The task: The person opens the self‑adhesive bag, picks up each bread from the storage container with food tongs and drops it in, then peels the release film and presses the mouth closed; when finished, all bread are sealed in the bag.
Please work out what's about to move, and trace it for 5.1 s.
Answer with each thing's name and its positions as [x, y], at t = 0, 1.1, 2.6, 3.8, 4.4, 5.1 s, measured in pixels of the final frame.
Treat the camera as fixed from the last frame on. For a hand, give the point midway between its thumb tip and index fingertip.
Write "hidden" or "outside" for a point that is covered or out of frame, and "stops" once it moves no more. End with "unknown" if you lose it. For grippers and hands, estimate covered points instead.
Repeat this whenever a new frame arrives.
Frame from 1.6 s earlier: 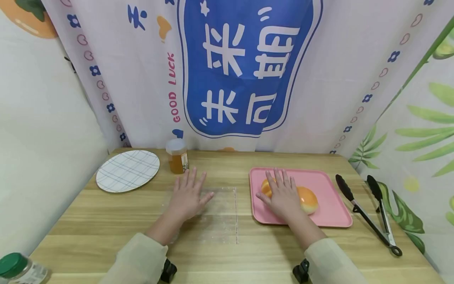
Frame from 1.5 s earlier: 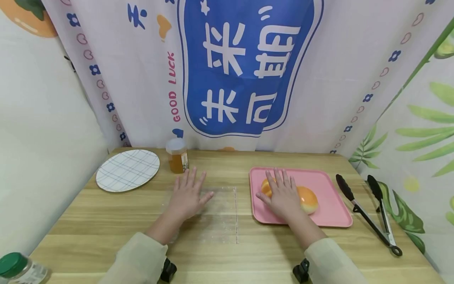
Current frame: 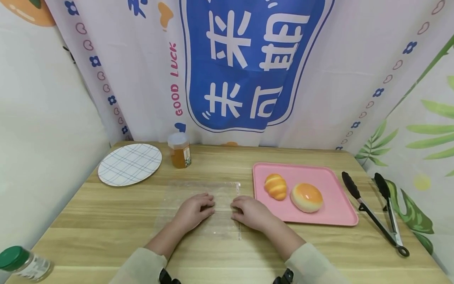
clear plastic bag: [201, 210] [201, 203] [208, 203] stops
black-tipped metal food tongs: [382, 217] [382, 217] [382, 217] [374, 205] [349, 215] [346, 215]
left hand: [209, 206] [203, 195] stops
right hand: [225, 210] [225, 211] [331, 191] [365, 201] [341, 214] [338, 216]

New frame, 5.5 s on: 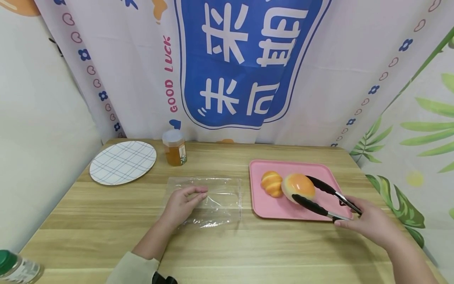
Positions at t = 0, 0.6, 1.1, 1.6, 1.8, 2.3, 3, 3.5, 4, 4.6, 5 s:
round bun: [299, 189] [256, 199] [240, 207] [226, 211] [221, 210] [217, 210] [213, 209] [212, 209] [209, 209] [195, 206] [189, 207]
black-tipped metal food tongs: [338, 207] [299, 209] [285, 211] [268, 211] [263, 211] [254, 212] [248, 212] [245, 212] [242, 212] [239, 212] [236, 211]
left hand: [201, 193] [203, 195] [206, 198] [210, 201] [212, 201] [213, 202] [214, 202] [213, 202] [215, 203] stops
right hand: [331, 209] [292, 208] [275, 211] [258, 211] [254, 211] [246, 212] [239, 212] [237, 212] [234, 212] [230, 211] [228, 211]

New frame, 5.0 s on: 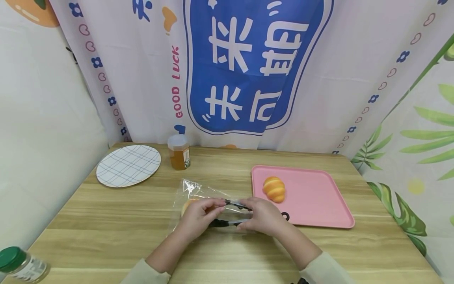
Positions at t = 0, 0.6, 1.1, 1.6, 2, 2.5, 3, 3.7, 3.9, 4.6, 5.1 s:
striped croissant: [274, 189] [274, 189] [274, 189] [274, 189] [274, 189] [274, 189] [274, 188] [271, 201] [267, 210] [251, 213] [250, 214]
black-tipped metal food tongs: [238, 214] [244, 214] [249, 214] [273, 215] [301, 210] [320, 196] [316, 193] [319, 207] [316, 215] [298, 212] [297, 213]
right hand: [231, 214] [234, 213] [239, 213] [262, 214] [292, 209] [309, 195] [305, 192] [308, 207] [304, 213] [287, 210] [286, 210]

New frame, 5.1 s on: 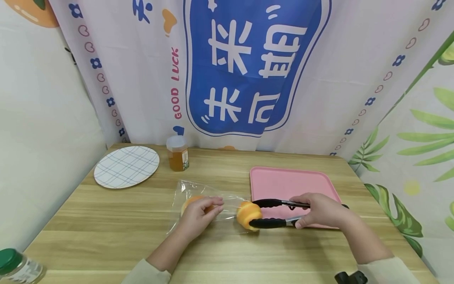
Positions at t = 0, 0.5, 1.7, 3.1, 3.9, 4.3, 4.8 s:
striped croissant: [249, 215] [239, 213] [226, 212] stops
black-tipped metal food tongs: [296, 214] [285, 213] [270, 220] [329, 207] [371, 208] stops
right hand: [285, 211] [274, 210] [259, 220] [321, 206] [366, 203] [362, 205] [359, 197]

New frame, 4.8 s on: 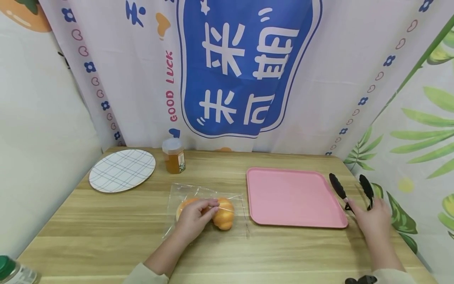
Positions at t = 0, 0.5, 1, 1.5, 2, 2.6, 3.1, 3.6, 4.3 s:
clear plastic bag: [206, 212] [205, 212] [202, 212] [201, 213] [200, 228] [201, 226] [202, 224] [226, 193] [225, 194]
round bun: [189, 207] [189, 207] [189, 207] [189, 207] [194, 230] [197, 228] [196, 229] [222, 211] [220, 211]
striped croissant: [223, 214] [223, 214] [223, 214] [223, 214] [220, 210] [222, 210] [223, 207] [230, 187] [226, 194]
black-tipped metal food tongs: [362, 207] [367, 216] stops
left hand: [213, 208] [211, 205] [208, 202] [208, 202] [204, 191] [211, 191] [207, 186] [195, 177] [197, 178]
right hand: [354, 196] [272, 213] [231, 230] [225, 224] [230, 219] [230, 218] [233, 213] [249, 187] [251, 184]

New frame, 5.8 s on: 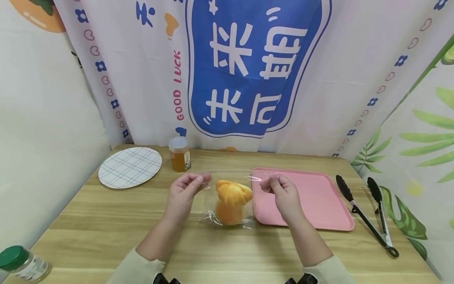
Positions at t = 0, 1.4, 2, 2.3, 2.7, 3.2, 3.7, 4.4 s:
left hand: [198, 179] [206, 176] [209, 178] [210, 178] [211, 179] [211, 179] [207, 177] [203, 176]
right hand: [261, 179] [207, 174] [208, 175] [210, 175] [212, 174] [216, 171] [226, 170] [265, 167]

